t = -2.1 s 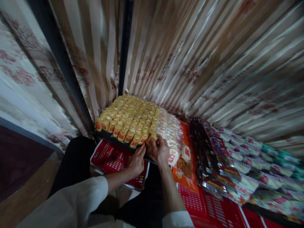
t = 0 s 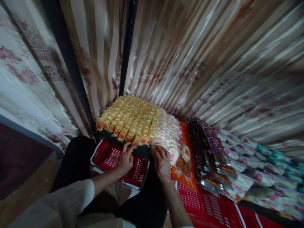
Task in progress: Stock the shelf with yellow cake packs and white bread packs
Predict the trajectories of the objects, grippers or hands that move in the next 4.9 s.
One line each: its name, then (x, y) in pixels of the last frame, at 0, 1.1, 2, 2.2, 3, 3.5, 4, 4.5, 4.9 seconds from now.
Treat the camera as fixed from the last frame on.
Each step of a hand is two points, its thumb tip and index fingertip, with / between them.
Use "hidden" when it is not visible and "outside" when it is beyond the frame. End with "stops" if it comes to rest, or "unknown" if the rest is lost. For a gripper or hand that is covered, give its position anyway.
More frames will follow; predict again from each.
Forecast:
left hand: (129, 156)/(136, 146) (140, 159)/(147, 151) (143, 156)/(149, 144) (145, 157)/(150, 146) (145, 156)/(151, 147) (146, 155)/(152, 145) (149, 155)/(153, 145) (152, 153)/(153, 144) (152, 154)/(152, 144)
right hand: (157, 155)/(151, 149) (150, 150)/(153, 148) (150, 149)/(150, 143) (150, 150)/(151, 143) (159, 128)/(155, 125) (160, 121)/(157, 120) (162, 114)/(160, 113) (162, 111)/(159, 111) (160, 109)/(158, 109)

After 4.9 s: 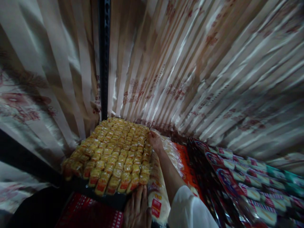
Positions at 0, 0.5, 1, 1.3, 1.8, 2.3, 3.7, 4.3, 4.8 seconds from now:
small yellow cake pack: (144, 179) (144, 179) (144, 179) (144, 179) (144, 179) (144, 179) (131, 191) (141, 183) (141, 180)
left hand: (145, 208)/(144, 188) (147, 207)/(146, 189) (143, 212)/(146, 192) (140, 216)/(144, 197) (116, 219)/(121, 201) (96, 199)/(93, 187) (112, 218)/(115, 221) (131, 204)/(135, 204) (134, 200)/(137, 198)
right hand: (151, 133)/(148, 133) (154, 136)/(152, 134) (164, 182)/(160, 170) (159, 211)/(152, 197) (144, 224)/(137, 208) (115, 221)/(111, 206) (129, 223)/(132, 201) (143, 207)/(146, 196) (142, 204)/(141, 196)

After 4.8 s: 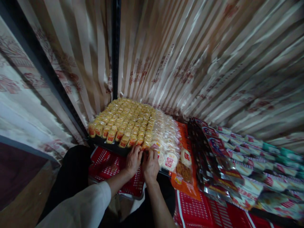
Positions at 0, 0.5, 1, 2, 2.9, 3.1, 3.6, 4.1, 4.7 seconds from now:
left hand: (141, 151)/(142, 150) (138, 154)/(141, 153) (119, 151)/(121, 147) (107, 142)/(110, 140) (131, 163)/(137, 162) (143, 163)/(149, 161) (150, 153)/(155, 149) stops
right hand: (146, 152)/(146, 149) (146, 155)/(145, 151) (143, 156)/(143, 151) (124, 150)/(123, 141) (151, 150)/(152, 143) (159, 138)/(157, 132) (157, 121)/(155, 118) (159, 115)/(157, 112) (158, 115)/(156, 113)

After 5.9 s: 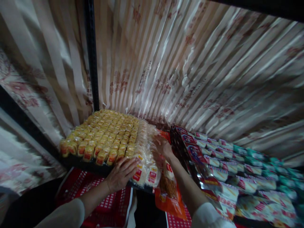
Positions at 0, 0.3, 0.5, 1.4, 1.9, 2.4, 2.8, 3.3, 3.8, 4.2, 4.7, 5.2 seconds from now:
left hand: (133, 174)/(139, 170) (144, 180)/(150, 172) (145, 177)/(148, 167) (142, 177)/(146, 168) (138, 168)/(141, 159) (135, 174)/(141, 165) (121, 188)/(127, 175) (127, 191)/(134, 179) (125, 186)/(133, 176) (125, 184)/(133, 175) (126, 188)/(135, 179) (136, 193)/(143, 185)
right hand: (156, 141)/(153, 137) (142, 139)/(144, 132) (140, 138)/(143, 132) (143, 129)/(145, 125) (141, 127)/(143, 123) (158, 149)/(155, 143) (161, 203)/(159, 191) (144, 186)/(140, 174) (145, 176)/(141, 164) (144, 166)/(140, 158) (157, 177)/(160, 167) (158, 178)/(160, 168)

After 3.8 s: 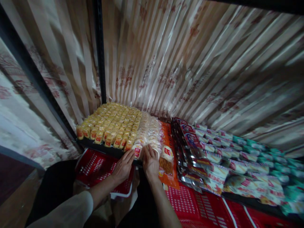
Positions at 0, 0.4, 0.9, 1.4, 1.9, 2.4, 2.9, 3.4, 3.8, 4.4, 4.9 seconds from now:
round white bread pack with red label: (167, 153) (167, 153) (167, 153) (168, 154) (165, 154) (166, 148) (154, 161) (137, 153) stops
left hand: (130, 163)/(136, 155) (130, 161)/(137, 155) (131, 164)/(138, 158) (139, 169)/(145, 163) (140, 175)/(147, 169) (139, 175)/(145, 169) (136, 174)/(143, 166) (129, 170)/(135, 157) (131, 168)/(136, 157) (132, 168)/(136, 156) (135, 160)/(138, 151)
right hand: (146, 156)/(143, 147) (146, 148)/(142, 142) (156, 157)/(159, 149) (157, 158)/(160, 151) (166, 156)/(166, 154) (168, 151)/(170, 142) (164, 162)/(161, 147) (142, 154)/(137, 141) (140, 158)/(138, 147) (138, 157)/(137, 147) (138, 120)/(141, 118)

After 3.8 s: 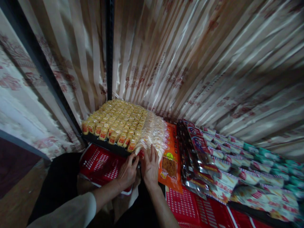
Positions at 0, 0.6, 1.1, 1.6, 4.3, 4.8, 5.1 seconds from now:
left hand: (134, 167)/(139, 157) (135, 167)/(139, 156) (139, 159)/(142, 151) (139, 155)/(140, 148) (160, 156)/(160, 144) stops
right hand: (144, 159)/(142, 147) (142, 157)/(141, 147) (143, 119)/(146, 117) (140, 117)/(144, 116) (152, 126)/(154, 122) unknown

